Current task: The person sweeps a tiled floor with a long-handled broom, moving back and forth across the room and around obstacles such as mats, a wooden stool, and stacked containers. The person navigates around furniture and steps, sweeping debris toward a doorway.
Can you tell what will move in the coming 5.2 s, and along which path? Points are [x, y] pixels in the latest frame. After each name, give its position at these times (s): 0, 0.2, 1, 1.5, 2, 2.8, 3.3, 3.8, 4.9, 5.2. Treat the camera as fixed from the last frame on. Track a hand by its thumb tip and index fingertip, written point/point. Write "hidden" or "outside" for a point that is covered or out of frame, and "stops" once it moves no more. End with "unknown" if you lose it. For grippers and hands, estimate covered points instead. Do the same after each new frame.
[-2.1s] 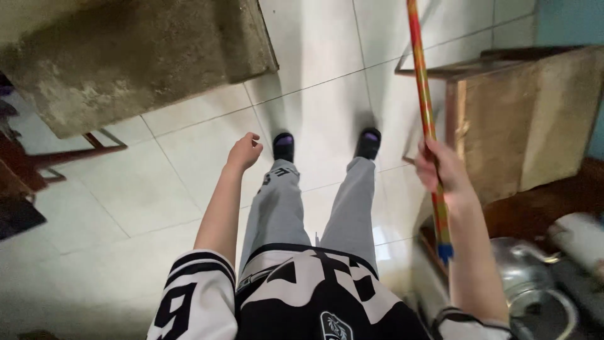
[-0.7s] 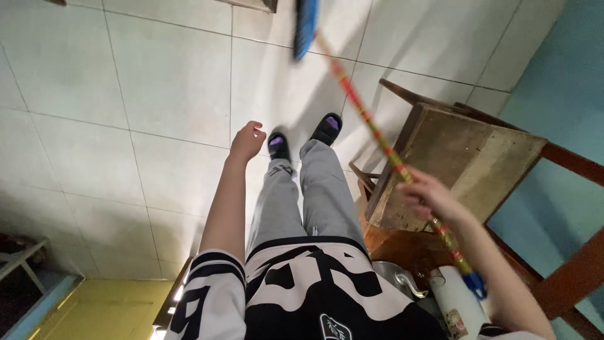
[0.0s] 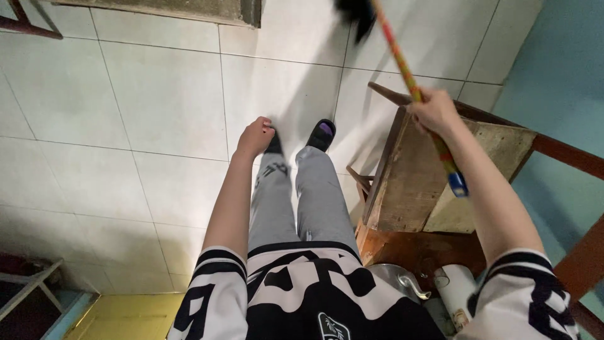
long-handled broom with red-yellow handle and blue head: [392, 43] [374, 34] outside [341, 17] outside outside outside outside [520, 21] outside
left hand: [271, 130]/[269, 124] [263, 133]/[260, 126] [254, 51]/[254, 46] [249, 58]/[246, 55] outside outside outside outside outside outside
right hand: [402, 113]/[409, 93] [409, 118]/[410, 99] outside [394, 67]/[386, 60] outside outside [532, 19]/[527, 23] outside [514, 35]/[514, 45] outside

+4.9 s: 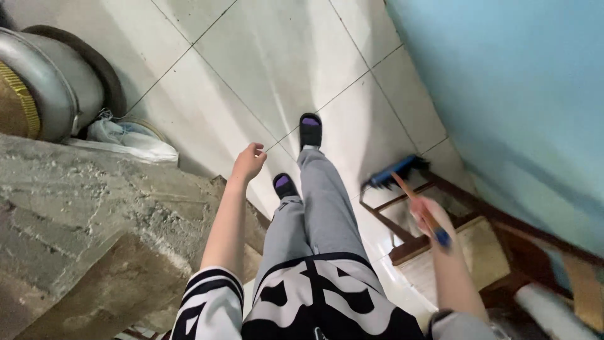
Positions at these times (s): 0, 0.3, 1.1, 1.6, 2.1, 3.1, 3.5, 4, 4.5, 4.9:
long-handled broom with red-yellow handle and blue head: [412, 195] [360, 88] [392, 106] [230, 60] [141, 8] [181, 68] [201, 120] [130, 42] [178, 84] [186, 20]
left hand: [265, 156]/[262, 149] [280, 132]/[277, 127] [249, 119]/[249, 115] [211, 130]/[209, 126] [182, 132]/[183, 129] [196, 129]/[198, 131] [183, 124]/[186, 124] [188, 122]/[192, 124] [183, 119]/[185, 121] [173, 115]/[176, 116]
right hand: [414, 211]/[419, 213] [352, 114]/[352, 118] [415, 193]/[423, 174] [240, 112]/[242, 111] [224, 83]/[239, 97] [231, 53]/[239, 51] [220, 111]/[226, 107] [166, 26]/[179, 27] [232, 47]/[248, 52] outside

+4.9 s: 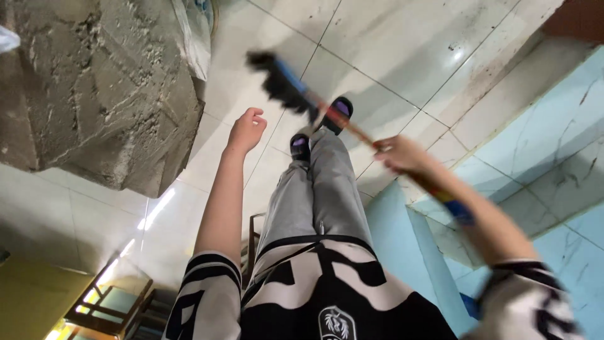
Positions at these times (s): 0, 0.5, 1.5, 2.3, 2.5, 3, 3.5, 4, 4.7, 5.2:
long-handled broom with red-yellow handle and blue head: [347, 125] [380, 69] [391, 22] [419, 85] [416, 138] [358, 249] [418, 161] [438, 182] [484, 202] outside
left hand: [264, 121]/[262, 113] [281, 118]/[279, 109] [284, 116]/[282, 107] [293, 104]/[292, 93] [289, 92]/[289, 80] [323, 91]/[325, 78] [317, 79]/[317, 67] [349, 93]/[347, 80] [418, 130]/[417, 116] [397, 134]/[393, 122]
right hand: [373, 152]/[373, 148] [421, 167]/[416, 154] [393, 125]/[392, 107] [395, 168]/[398, 150] [372, 231]/[382, 211] [346, 256]/[333, 262] [372, 186]/[376, 179] [401, 208]/[404, 203] [463, 248]/[457, 233] outside/[588, 324]

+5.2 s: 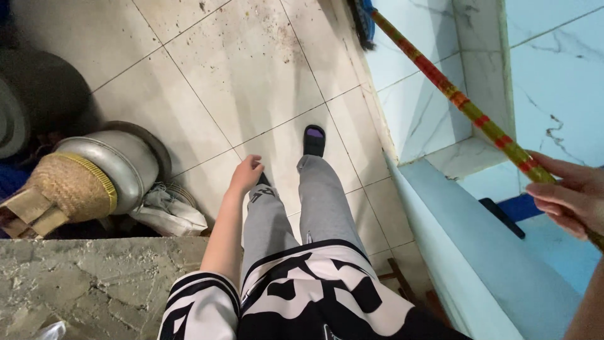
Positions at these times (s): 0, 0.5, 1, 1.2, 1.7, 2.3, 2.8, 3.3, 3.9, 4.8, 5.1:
long-handled broom with red-yellow handle and blue head: [434, 76] [442, 10] outside [379, 2] [377, 48] [349, 133] [299, 120] [333, 133] [213, 61] [233, 92] [305, 152]
left hand: [262, 165]/[261, 158] [263, 163]/[262, 157] [263, 165]/[263, 159] [262, 170]/[261, 164] [255, 184]/[253, 177] [252, 182]/[249, 174] [223, 176]/[222, 168] [214, 171]/[214, 164] [204, 178]/[205, 172] [206, 177]/[207, 171] [205, 172]/[206, 165]
right hand: [526, 187]/[520, 150] [539, 103]/[529, 75] [386, 11]/[398, 11] [392, 22]/[407, 22] [393, 69]/[403, 71] [395, 183]/[392, 176] [306, 164]/[315, 153] [332, 186]/[340, 178] [244, 119]/[245, 107] [265, 181]/[279, 160] [306, 179]/[310, 186]

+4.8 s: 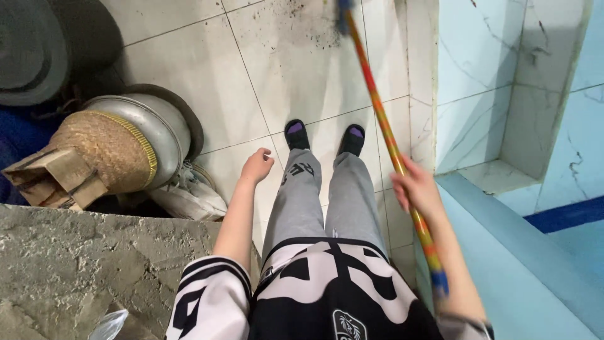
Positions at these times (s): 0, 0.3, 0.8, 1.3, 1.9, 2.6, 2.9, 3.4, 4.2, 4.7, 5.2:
long-handled broom with red-yellow handle and blue head: [369, 80] [392, 149] [301, 49] [384, 159] [263, 80] [351, 4] outside outside outside outside outside
left hand: [272, 159]/[269, 153] [271, 154]/[269, 147] [271, 162]/[269, 156] [268, 153]/[266, 147] [251, 168]/[250, 162] [284, 127]/[279, 125] [319, 68]/[314, 66] [281, 70]/[276, 71] outside outside outside
right hand: [392, 174]/[397, 155] [390, 176]/[392, 183] [328, 114]/[332, 96] [384, 201]/[390, 217] [305, 152]/[309, 150] [357, 56]/[357, 59] outside outside outside outside outside

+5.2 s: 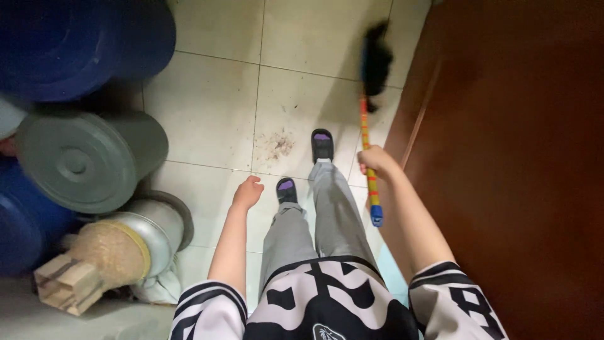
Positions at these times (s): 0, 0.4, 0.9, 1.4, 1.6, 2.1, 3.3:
long-handled broom with red-yellow handle and blue head: [364, 118] [380, 94] [380, 71] [407, 59] [414, 59] [319, 70] [276, 52]
left hand: [263, 185]/[260, 180] [291, 153]/[288, 147] [276, 159]/[271, 155] [271, 151]/[267, 146] [272, 154]/[268, 149] [265, 157]/[261, 153] [282, 169]/[278, 166]
right hand: [360, 161]/[358, 164] [408, 155]/[405, 151] [380, 105]/[380, 112] [419, 117]/[424, 126] [410, 93]/[413, 101] [341, 111]/[344, 117] [283, 101]/[291, 99]

